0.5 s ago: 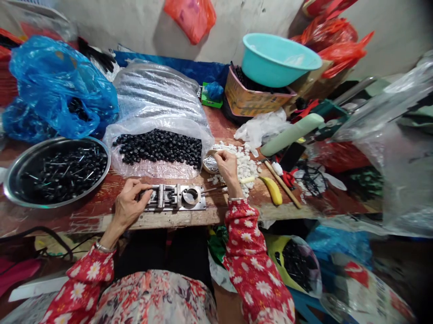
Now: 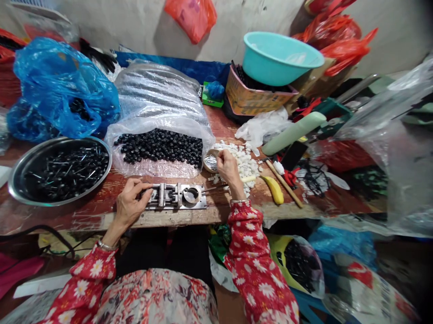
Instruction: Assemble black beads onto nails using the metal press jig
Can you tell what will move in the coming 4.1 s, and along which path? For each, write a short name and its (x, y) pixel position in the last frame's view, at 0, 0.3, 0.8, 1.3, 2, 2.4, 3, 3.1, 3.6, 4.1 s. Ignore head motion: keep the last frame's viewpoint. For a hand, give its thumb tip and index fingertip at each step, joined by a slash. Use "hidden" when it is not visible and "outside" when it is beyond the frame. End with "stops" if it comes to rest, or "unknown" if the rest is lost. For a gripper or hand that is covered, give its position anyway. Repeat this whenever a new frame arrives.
small silver metal pin: hidden hidden hidden (184, 180) (181, 192) (180, 199) (188, 208) (188, 209) (188, 212) hidden
left hand: (150, 190)/(152, 186) (150, 189)/(151, 185) (148, 190)/(151, 185) (146, 189)/(151, 186) (146, 191)/(150, 187) (154, 202)/(157, 196) (153, 200)/(154, 196) stops
right hand: (219, 158)/(217, 159) (216, 159)/(210, 160) (217, 157)/(213, 159) (186, 180)/(183, 184) (167, 191)/(163, 194) (183, 201)/(177, 202) (192, 212)/(187, 212) (192, 213)/(187, 212) (192, 215)/(186, 214) (169, 200)/(165, 201)

